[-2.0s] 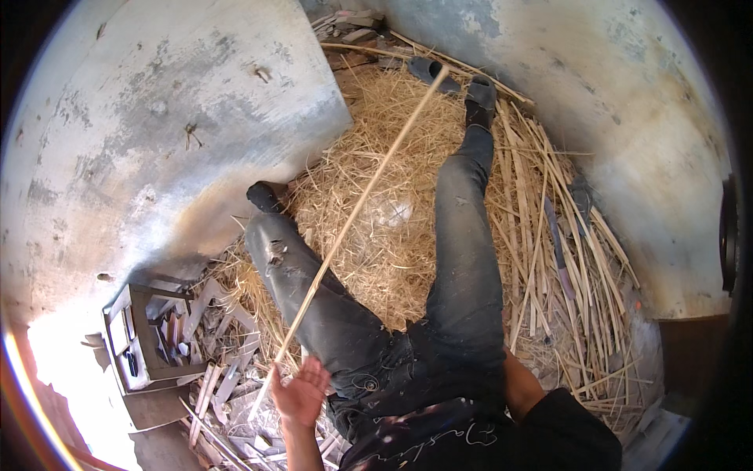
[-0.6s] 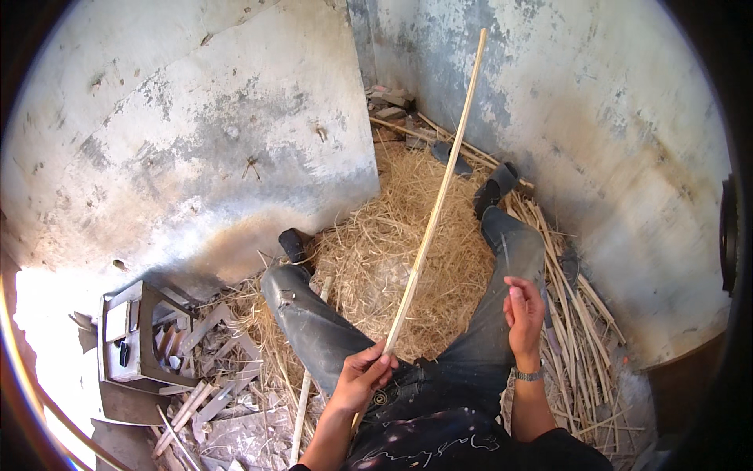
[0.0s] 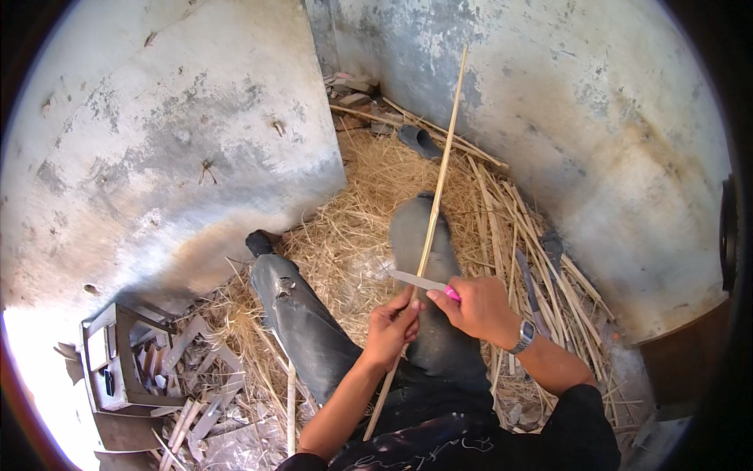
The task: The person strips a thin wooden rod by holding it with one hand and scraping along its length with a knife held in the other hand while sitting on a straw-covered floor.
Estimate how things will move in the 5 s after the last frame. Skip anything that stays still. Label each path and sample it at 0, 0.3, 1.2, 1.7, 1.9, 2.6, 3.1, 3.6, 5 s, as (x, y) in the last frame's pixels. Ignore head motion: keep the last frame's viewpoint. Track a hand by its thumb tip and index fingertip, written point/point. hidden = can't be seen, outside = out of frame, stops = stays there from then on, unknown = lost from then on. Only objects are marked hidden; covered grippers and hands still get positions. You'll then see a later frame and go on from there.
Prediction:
thin wooden rod: (424, 261) (403, 265) (405, 272) (399, 285) (398, 286) (393, 293) (384, 302) (381, 297) (359, 219)
knife with pink handle: (433, 286) (419, 273) (422, 238) (435, 220) (408, 283) (412, 268) (445, 199) (480, 162) (405, 75)
left hand: (417, 306)/(424, 295) (401, 305)/(405, 298) (395, 319)/(394, 302) (379, 341)/(379, 323) (378, 345)/(378, 326) (367, 367)/(367, 351) (342, 395)/(342, 379) (319, 409)/(321, 397) (331, 342)/(331, 319)
right hand: (431, 299)/(456, 300) (416, 281)/(441, 280) (422, 239)/(449, 247) (432, 236)/(456, 248) (411, 286)/(437, 283) (417, 261)/(444, 265) (434, 219)/(456, 233) (472, 167)/(487, 190) (390, 87)/(392, 99)

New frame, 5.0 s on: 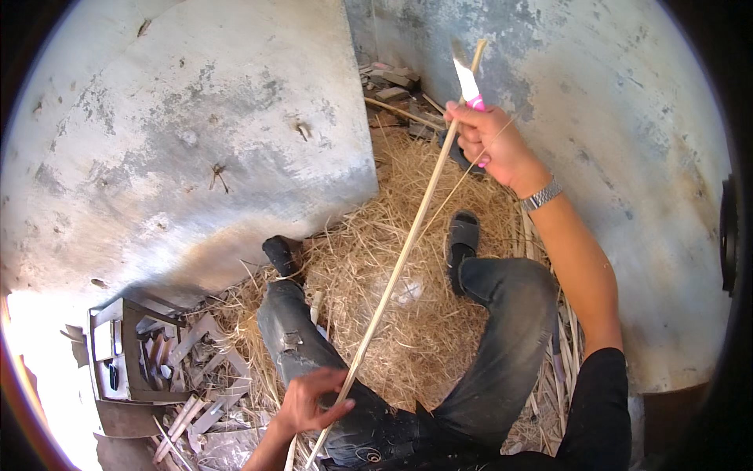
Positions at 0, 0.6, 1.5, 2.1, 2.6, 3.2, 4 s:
thin wooden rod: (394, 280) (411, 272) (367, 261) (293, 264) (113, 330) hidden (374, 252)
knife with pink handle: (472, 93) (469, 135) (412, 180) (489, 225) (526, 220) (571, 212) (390, 213)
left hand: (345, 398)/(348, 371) (391, 321)/(395, 302) (360, 276)/(378, 276) (288, 260)/(305, 254) (77, 247)/(72, 228) (74, 310)/(68, 299) (369, 259)/(377, 248)
right hand: (450, 107)/(451, 123) (454, 148)/(457, 161) (416, 204)/(429, 208) (507, 240)/(515, 233) (537, 241)/(546, 237) (567, 218)/(574, 216) (393, 229)/(412, 230)

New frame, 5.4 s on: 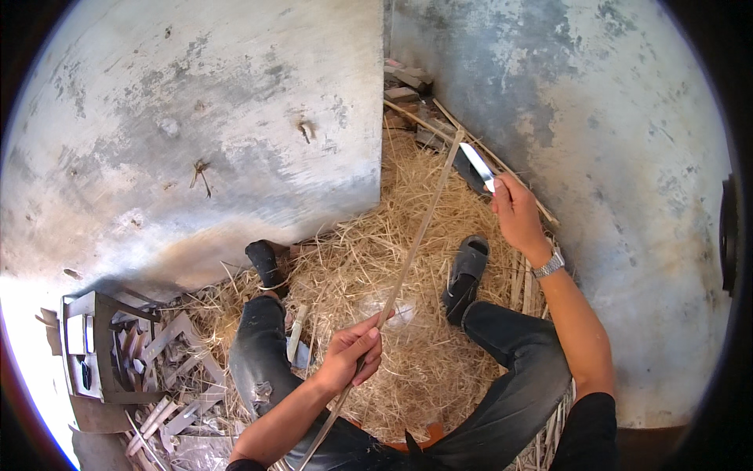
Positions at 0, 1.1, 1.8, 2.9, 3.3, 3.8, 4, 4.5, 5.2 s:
thin wooden rod: (389, 304) (386, 304) hidden (433, 291) (404, 291) (413, 297) (391, 289) (377, 281) (359, 243)
knife with pink handle: (485, 174) (433, 228) (433, 201) (505, 161) (445, 219) (471, 172) (419, 238) (370, 297) (334, 290)
right hand: (495, 183)/(493, 193) (452, 221)/(462, 237) (434, 225)/(435, 238) (514, 168)/(514, 186) (454, 229)/(461, 248) (475, 185)/(479, 206) (437, 238)/(443, 252) (396, 289)/(403, 296) (368, 337)/(361, 300)

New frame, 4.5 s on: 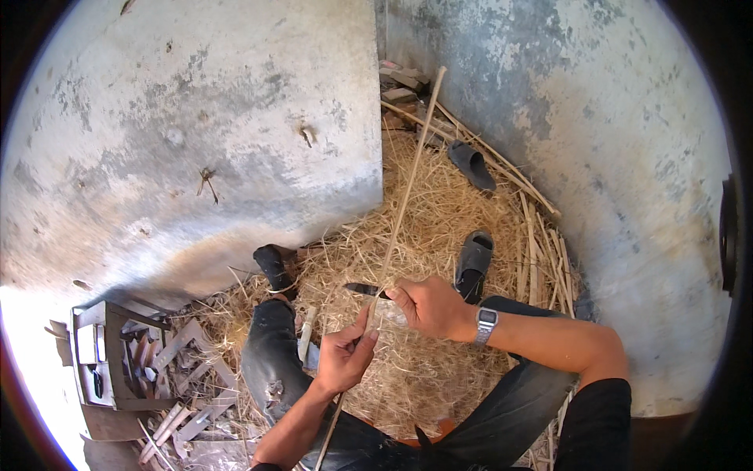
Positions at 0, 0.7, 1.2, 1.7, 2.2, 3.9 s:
thin wooden rod: (382, 277) (364, 240) (340, 251) (375, 268) (395, 270) (393, 269)
knife with pink handle: (376, 292) (340, 280) outside (446, 197) (394, 290) (398, 266)
left hand: (377, 337)/(375, 311) (365, 311)/(366, 287) (336, 306)/(333, 286) (358, 324)/(369, 298) (377, 330)/(382, 302) (362, 339)/(380, 312)
right hand: (401, 283)/(408, 290) (373, 323)/(366, 291) outside (437, 226)/(443, 217) (395, 309)/(395, 289) (417, 271)/(427, 277)

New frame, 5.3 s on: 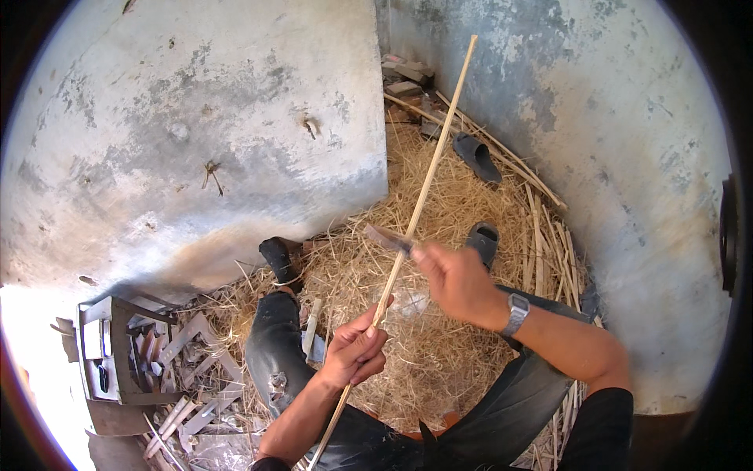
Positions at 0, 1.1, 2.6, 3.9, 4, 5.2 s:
thin wooden rod: (398, 264) (400, 254) (392, 259) (384, 274) (392, 275) (434, 291)
knife with pink handle: (400, 245) (416, 226) (373, 290) (410, 238) (387, 303) (528, 159)
left hand: (373, 328)/(392, 299) (368, 316)/(400, 315) (364, 311)/(389, 294) (361, 321)/(382, 296) (365, 323)/(385, 299) (388, 345)/(414, 331)
right hand: (417, 263)/(425, 274) (430, 237)/(443, 256) (392, 288)/(399, 290) (415, 265)/(430, 260) (404, 300)/(418, 291) (523, 174)/(514, 189)

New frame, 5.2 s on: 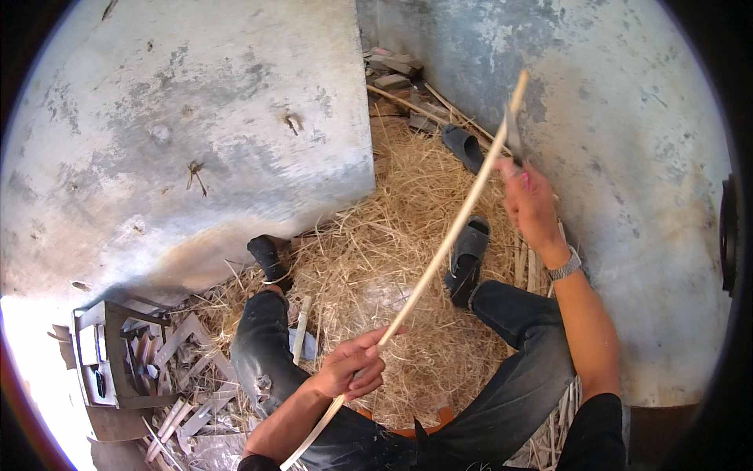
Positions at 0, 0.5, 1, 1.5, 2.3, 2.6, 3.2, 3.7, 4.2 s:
thin wooden rod: (420, 288) (376, 293) (376, 301) (401, 296) (392, 292) (396, 296) (402, 297) (397, 297) (394, 293)
knife with pink handle: (516, 151) (380, 323) (379, 315) (536, 153) (476, 173) (474, 180) (468, 178) (447, 189) (404, 251)
left hand: (373, 345)/(400, 330) (364, 320)/(384, 303) (356, 328)/(378, 314) (372, 337)/(396, 322) (367, 348)/(384, 324) (368, 349)/(386, 326) (374, 344)/(395, 323) (371, 340)/(388, 317) (369, 332)/(392, 310)
right hand: (511, 167)/(502, 181) (395, 317)/(415, 309) (401, 302)/(410, 298) (538, 163)/(530, 178) (490, 190)/(479, 164) (489, 191)/(479, 164) (491, 197)/(482, 171) (467, 207)/(457, 184) (436, 255)/(419, 227)

